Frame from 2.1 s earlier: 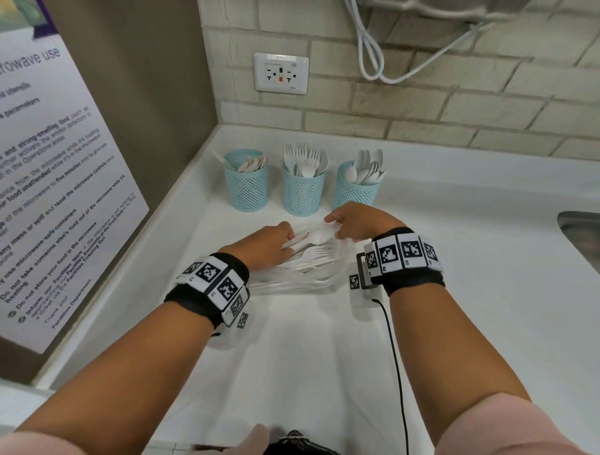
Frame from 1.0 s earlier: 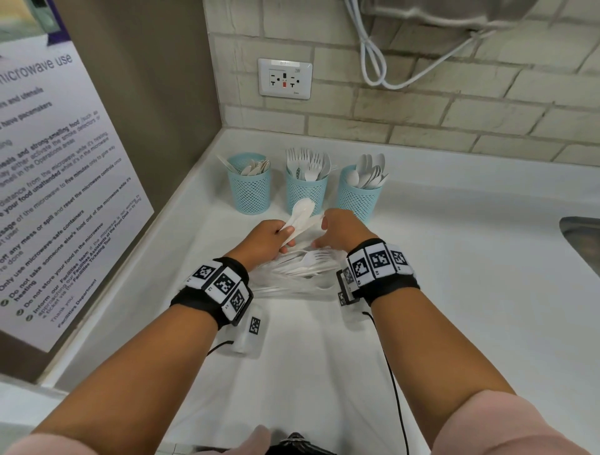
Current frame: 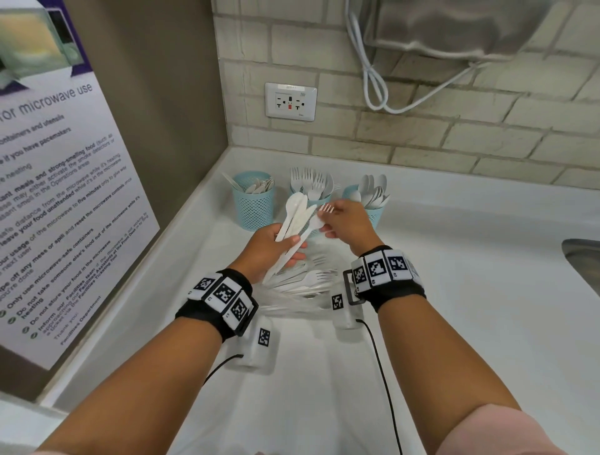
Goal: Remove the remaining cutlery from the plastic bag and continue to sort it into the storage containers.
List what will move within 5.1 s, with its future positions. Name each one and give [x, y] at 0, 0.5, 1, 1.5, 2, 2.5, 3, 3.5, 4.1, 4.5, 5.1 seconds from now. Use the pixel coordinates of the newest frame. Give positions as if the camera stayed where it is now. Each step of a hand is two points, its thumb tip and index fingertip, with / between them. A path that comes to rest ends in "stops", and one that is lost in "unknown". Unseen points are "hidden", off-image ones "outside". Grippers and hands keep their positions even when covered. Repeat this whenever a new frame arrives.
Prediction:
clear plastic cutlery bag: [300, 289] [300, 289] [300, 289] [300, 289] [300, 289] [300, 289] [300, 289] [300, 289] [300, 289] [300, 289] [322, 291]
white plastic fork: [302, 238] [328, 170] [328, 170] hidden hidden hidden hidden hidden hidden hidden hidden
white plastic knife: [299, 221] [287, 206] [283, 229] [281, 228] [266, 201] [264, 161] [266, 163] hidden hidden hidden hidden
white plastic spoon: [288, 217] [279, 205] [281, 207] [277, 202] [243, 195] [221, 195] [229, 194] [320, 189] [363, 190] hidden hidden
left hand: [298, 235]/[301, 230] [281, 217]/[289, 216] [282, 221]/[290, 214] [281, 216]/[288, 211] [245, 206]/[257, 204] [224, 204]/[233, 202] [224, 202]/[241, 203] [298, 213]/[310, 223] [305, 276]/[301, 257] [311, 288]/[298, 262] [317, 309]/[306, 262]
right hand: [321, 210]/[319, 210] [342, 143]/[337, 143] [326, 161]/[323, 158] [291, 193]/[297, 193] [275, 174]/[283, 176] [266, 132]/[273, 138] [260, 155]/[257, 153] [338, 154]/[332, 158] [376, 181]/[365, 178] [362, 177]/[346, 174] [351, 266]/[326, 252]

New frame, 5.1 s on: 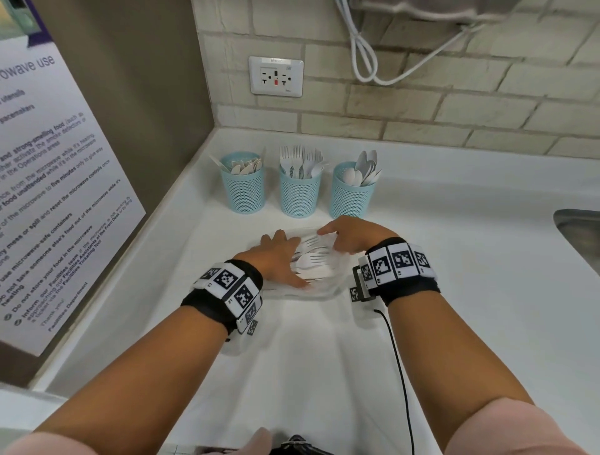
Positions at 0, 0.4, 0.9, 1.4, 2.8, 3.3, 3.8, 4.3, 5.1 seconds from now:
clear plastic cutlery bag: [311, 267] [313, 263] [312, 264] [305, 266] [293, 260] stops
white plastic spoon: hidden hidden hidden [296, 226] [386, 124] [364, 158] hidden hidden hidden
white plastic fork: hidden hidden hidden [288, 237] [284, 211] [295, 209] [297, 184] [303, 164] hidden
white plastic knife: hidden hidden hidden [283, 238] [274, 213] [283, 210] [270, 212] [266, 212] [260, 115]
left hand: [310, 288]/[298, 242] [309, 279]/[297, 259] [304, 267]/[287, 256] [298, 237]/[297, 243] [286, 190]/[303, 198] [296, 200]/[312, 201] [280, 193]/[298, 198] [268, 188]/[284, 191] [268, 239]/[256, 225]
right hand: [343, 244]/[318, 231] [344, 235]/[322, 224] [347, 233]/[325, 226] [337, 224]/[323, 213] [405, 107]/[417, 93] [368, 150]/[363, 145] [316, 150]/[310, 143] [309, 156]/[302, 157] [286, 84]/[275, 83]

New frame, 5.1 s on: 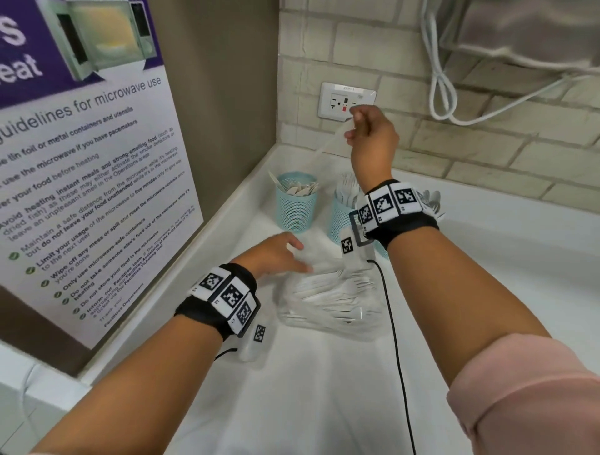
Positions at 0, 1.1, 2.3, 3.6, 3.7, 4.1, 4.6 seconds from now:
clear plastic cutlery bag: [330, 300] [330, 300] [342, 313] stops
small bunch of white plastic forks: hidden hidden [339, 280] [348, 256] [349, 253] [359, 217] [376, 177]
white plastic spoon: hidden hidden hidden [337, 253] [337, 250] [320, 235] [318, 228]
left hand: [314, 268]/[303, 250] [318, 274]/[311, 274] [335, 295]/[321, 285] [352, 258]/[355, 258] [352, 256]/[354, 254] [333, 227]/[340, 230] [320, 217]/[333, 224]
right hand: [361, 116]/[349, 113] [338, 223]/[339, 224] [381, 277]/[357, 260] [357, 238]/[362, 224] [356, 233]/[361, 220] [376, 193]/[383, 192] [408, 142]/[404, 145]

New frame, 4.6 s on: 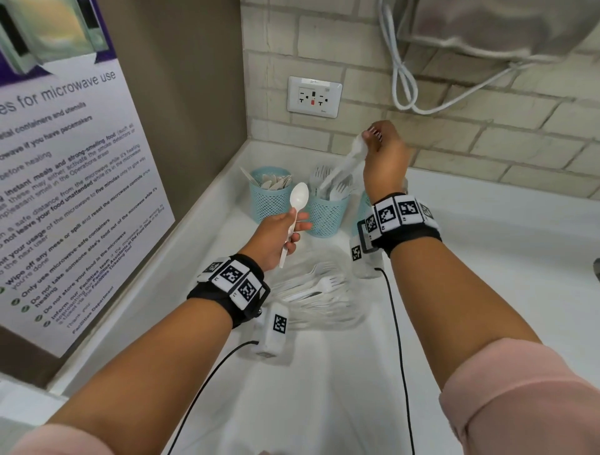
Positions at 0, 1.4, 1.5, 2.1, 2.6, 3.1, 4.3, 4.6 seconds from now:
white plastic spoon: [292, 220] [390, 180] [387, 193] hidden hidden hidden hidden hidden
pair of white plastic knives: hidden hidden hidden hidden [321, 254] [328, 247] [298, 199] [300, 140]
white plastic spoon: hidden hidden hidden hidden [312, 247] [312, 238] [264, 217] [242, 207]
pair of white plastic forks: hidden hidden hidden [322, 274] [304, 251] [300, 245] [257, 226] [235, 213]
left hand: [294, 209]/[307, 215] [317, 303]/[315, 275] [319, 304]/[314, 275] [319, 289]/[306, 279] [320, 251]/[323, 257] [321, 245]/[332, 240] [276, 204]/[285, 206] [248, 189]/[258, 195]
right hand: [372, 131]/[369, 134] [396, 181]/[387, 174] [381, 189]/[380, 192] [351, 259]/[339, 253] [333, 246]/[336, 229] [332, 222]/[336, 215] [311, 172]/[319, 157] [322, 118]/[335, 108]

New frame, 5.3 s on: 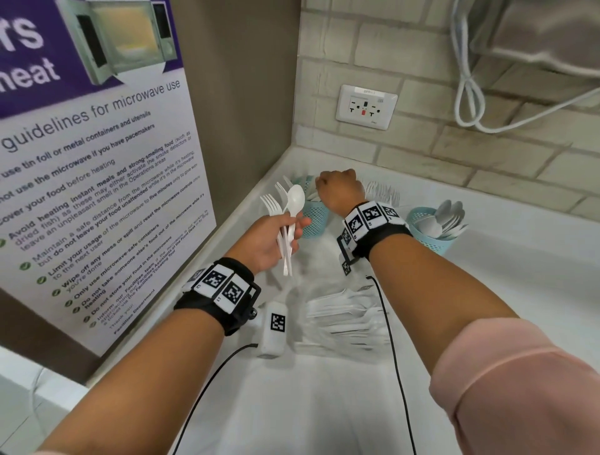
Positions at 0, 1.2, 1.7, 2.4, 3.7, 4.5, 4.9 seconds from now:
clear plastic cutlery bag: [343, 321] [343, 321] [343, 321] [343, 321] [343, 321] [366, 325] [362, 320]
white plastic spoon: [292, 220] [450, 201] [446, 211] hidden hidden hidden hidden
pair of white plastic forks: [279, 232] [362, 249] [361, 252] [354, 259] [373, 200] hidden hidden
left hand: [295, 221]/[303, 215] [379, 236]/[391, 245] [375, 244]/[384, 239] [382, 260]/[377, 262] [309, 276]/[325, 275] [338, 308]/[342, 280] [341, 313]/[337, 283]
right hand: [323, 177]/[325, 184] [510, 167]/[494, 162] [444, 210]/[438, 208] [375, 222]/[372, 232] [380, 201]/[373, 195] [398, 308]/[374, 270] [402, 301]/[374, 265]

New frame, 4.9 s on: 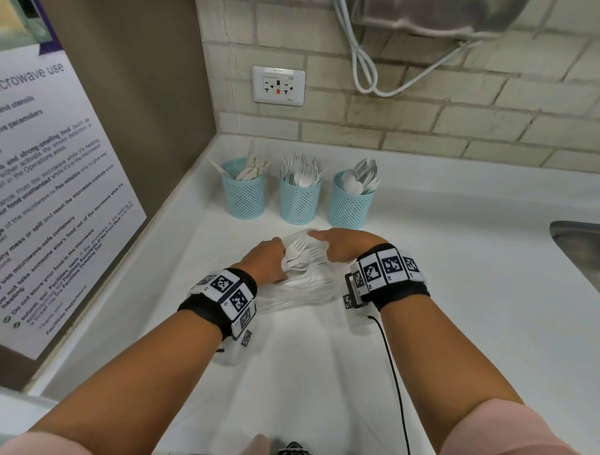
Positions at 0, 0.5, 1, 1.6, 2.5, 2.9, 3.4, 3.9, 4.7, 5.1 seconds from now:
clear plastic cutlery bag: [303, 274] [299, 272] [290, 281] stops
bunch of white plastic forks: [298, 251] [292, 250] [283, 237] [281, 241] [282, 236] [283, 236] [287, 232] [287, 229] [277, 223] [283, 218]
left hand: [288, 277]/[281, 252] [285, 268]/[278, 262] [289, 243]/[294, 234] [299, 226]/[300, 227] [289, 220]/[294, 223] [292, 221]/[298, 224] [278, 197]/[298, 217] [271, 198]/[277, 215] [277, 201]/[283, 214] [288, 210]/[290, 219]
right hand: [338, 252]/[310, 228] [341, 251]/[317, 234] [303, 211]/[302, 209] [293, 198]/[296, 199] [296, 203]/[293, 197] [290, 204]/[291, 198] [298, 195]/[297, 193] [300, 195]/[291, 184] [286, 182]/[282, 186] [287, 187]/[288, 186]

